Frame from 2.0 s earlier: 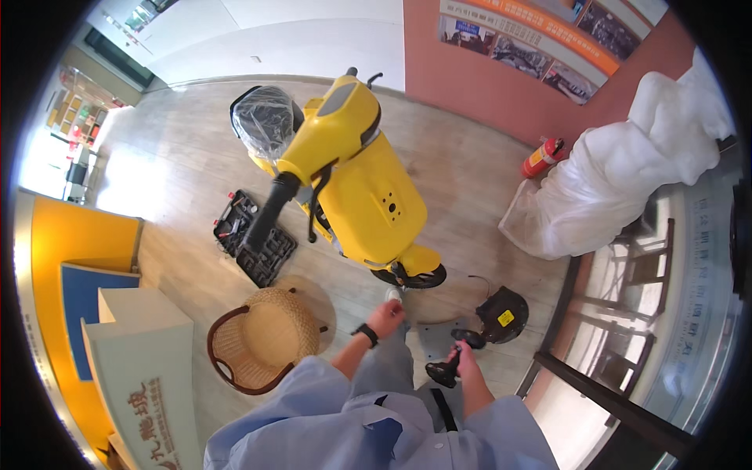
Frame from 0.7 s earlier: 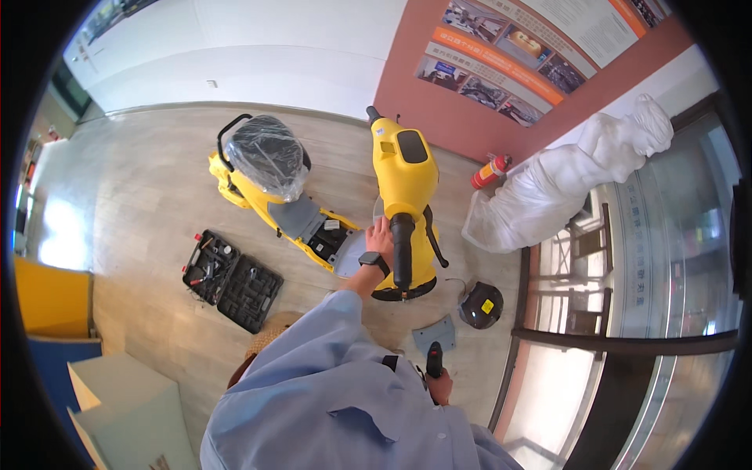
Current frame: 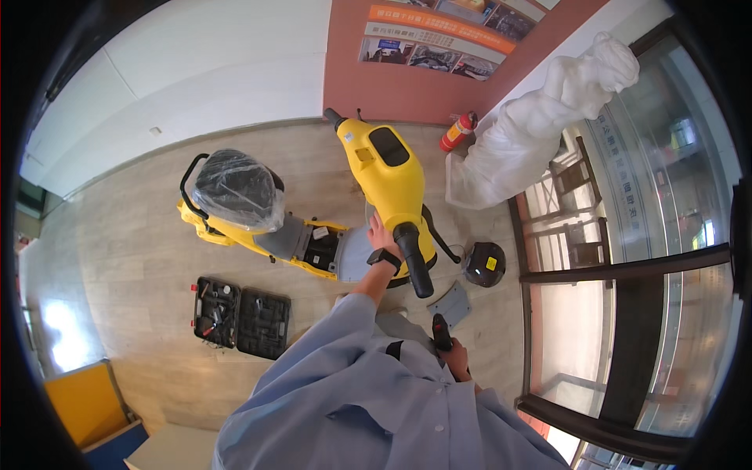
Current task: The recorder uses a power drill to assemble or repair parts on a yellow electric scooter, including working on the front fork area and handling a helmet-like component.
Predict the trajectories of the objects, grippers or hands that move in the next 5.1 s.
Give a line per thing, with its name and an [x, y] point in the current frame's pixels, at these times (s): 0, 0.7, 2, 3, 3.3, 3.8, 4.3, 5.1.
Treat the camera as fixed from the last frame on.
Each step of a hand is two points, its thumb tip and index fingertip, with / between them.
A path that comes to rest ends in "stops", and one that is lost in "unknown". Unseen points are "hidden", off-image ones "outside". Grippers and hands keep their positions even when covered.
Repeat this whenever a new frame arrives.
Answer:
black cordless power drill: [442, 335] [431, 334] [435, 302] [433, 309] [433, 316] [410, 319] [395, 317] [413, 309]
short metal driver bit: hidden hidden hidden [422, 274] [421, 282] [398, 287] [413, 281] [420, 279]
left hand: [411, 234]/[402, 211] [368, 315]/[364, 320] [383, 319]/[376, 317] [395, 300]/[391, 305] [401, 302]/[403, 306] [395, 295]/[408, 291] [405, 292]/[412, 300] [423, 303]/[424, 300]
right hand: [439, 348]/[448, 342] [432, 346]/[439, 336] [431, 305]/[424, 301] [426, 319]/[422, 303] [425, 331]/[418, 313] [397, 329]/[399, 311] [393, 320]/[402, 312] [423, 316]/[431, 304]

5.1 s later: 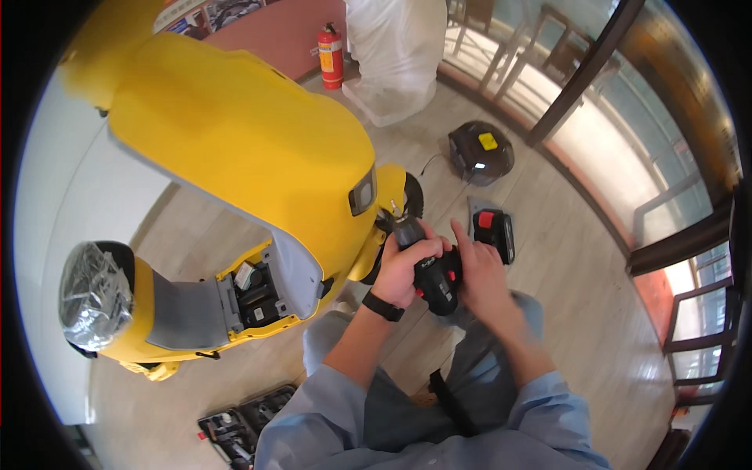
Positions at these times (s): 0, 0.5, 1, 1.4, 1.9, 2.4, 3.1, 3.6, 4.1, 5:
black cordless power drill: [432, 273] [448, 298] [458, 284] [446, 279] [455, 268] [412, 282] [413, 289] [408, 284] stops
short metal driver bit: [395, 208] hidden hidden hidden hidden [406, 277] [396, 251] [398, 248] [408, 250] [427, 214]
left hand: [438, 243]/[436, 237] [440, 279]/[432, 270] [418, 312]/[413, 309] [394, 306]/[402, 304] [388, 297]/[409, 293] [433, 297]/[415, 276] [430, 283]/[419, 270] [428, 282]/[418, 273] [434, 287]/[422, 275] [434, 285]/[425, 277]
right hand: [461, 268]/[456, 235] [435, 245]/[444, 253] [413, 286]/[419, 280] [401, 296]/[402, 289] [410, 280]/[410, 277] [426, 281]/[418, 267] [407, 280]/[390, 238] [410, 279]/[391, 238] [415, 279]/[391, 231] [435, 211]/[429, 206]

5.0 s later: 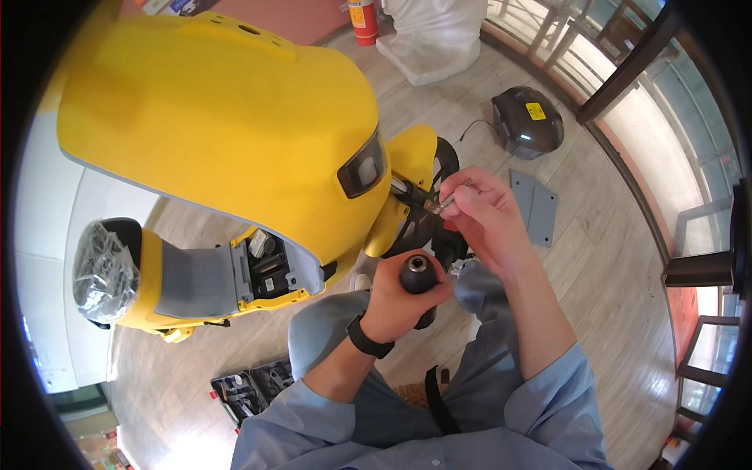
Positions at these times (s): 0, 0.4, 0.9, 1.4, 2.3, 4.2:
black cordless power drill: [421, 282] [421, 303] [429, 280] [498, 294] [520, 331] hidden
short metal driver bit: [447, 204] [420, 253] hidden hidden hidden hidden
left hand: [449, 289]/[439, 277] [385, 244]/[440, 258] [401, 241]/[432, 239] [560, 395]/[564, 362] [328, 423]/[330, 423] [319, 409]/[315, 411]
right hand: [457, 202]/[451, 194] [435, 244]/[434, 231] [400, 289]/[414, 233] [589, 313]/[578, 272] [564, 324]/[557, 298] unknown

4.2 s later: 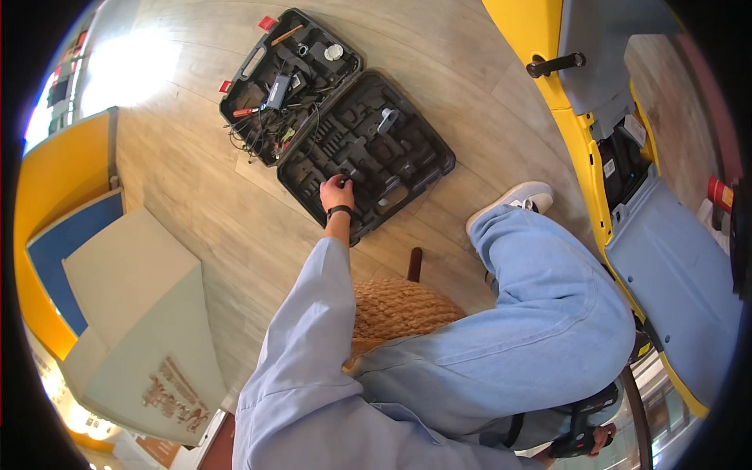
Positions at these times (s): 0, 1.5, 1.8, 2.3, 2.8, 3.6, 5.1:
black cordless power drill: hidden [572, 433] [571, 433] [568, 438] [572, 439] [657, 373] [700, 375]
long metal screwdriver bit: hidden hidden hidden hidden [387, 163] [712, 363] [711, 342]
left hand: [347, 184]/[340, 178] [367, 201]/[365, 201] [361, 199]/[360, 199] [358, 199]/[358, 197] [397, 168]/[386, 153] unknown

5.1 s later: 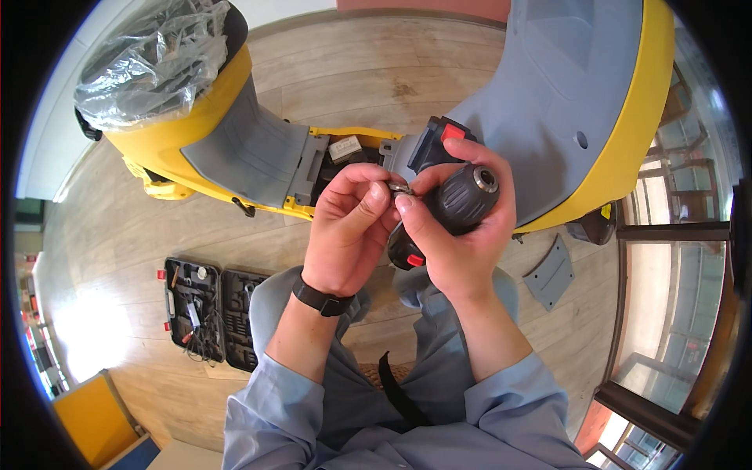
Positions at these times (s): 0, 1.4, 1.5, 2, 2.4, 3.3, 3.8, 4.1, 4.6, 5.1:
black cordless power drill: [449, 209] [430, 264] [432, 273] [390, 292] [357, 241] [395, 236] [400, 241] [393, 244] [377, 235] [363, 236]
long metal screwdriver bit: [401, 189] [442, 225] [446, 234] [396, 263] [319, 219] [439, 137] [437, 179] [455, 207] [411, 208] [379, 203]
left hand: [376, 186]/[379, 170] [264, 359]/[264, 358] [285, 364]/[286, 361] [260, 344]/[264, 344] [370, 295]/[333, 191] [417, 264]/[399, 203] [433, 268]/[413, 229] [417, 259]/[398, 218] [404, 244]/[378, 209] [418, 247]/[372, 205]
right hand: [408, 198]/[450, 147] [443, 227]/[445, 160] [453, 234]/[454, 169] [390, 254]/[402, 191] [331, 207]/[344, 129] [456, 123]/[444, 79] [451, 172]/[435, 112] [482, 207]/[464, 159] [413, 226]/[418, 159] [378, 275]/[355, 188]

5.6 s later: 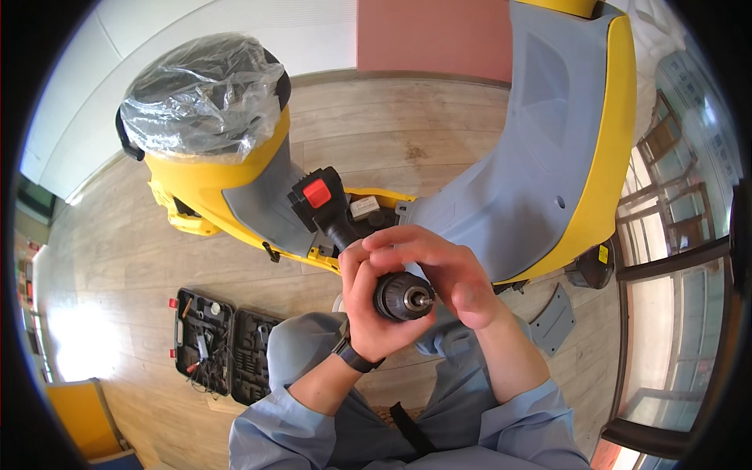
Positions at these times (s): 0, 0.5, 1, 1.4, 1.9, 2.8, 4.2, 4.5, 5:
black cordless power drill: [394, 290] [389, 289] [392, 290] [390, 287] [392, 285] [396, 285] [357, 274] [356, 252] [367, 270]
long metal screwdriver bit: [421, 300] [406, 291] [416, 299] [407, 287] [405, 279] [412, 278] [291, 185] [293, 167] hidden
left hand: [426, 302]/[397, 269] [421, 296]/[394, 264] [420, 295]/[395, 265] [423, 296]/[394, 263] [431, 294]/[397, 260] [431, 293]/[399, 261] [323, 259]/[363, 238] [276, 237]/[351, 209] [286, 227]/[331, 224]
right hand: [464, 294]/[393, 268] [477, 265]/[394, 256] [479, 257]/[402, 263] [449, 301]/[390, 258] [409, 320]/[395, 253] [407, 320]/[396, 255] [403, 265]/[383, 223] [398, 277]/[375, 223] [372, 306]/[373, 260]

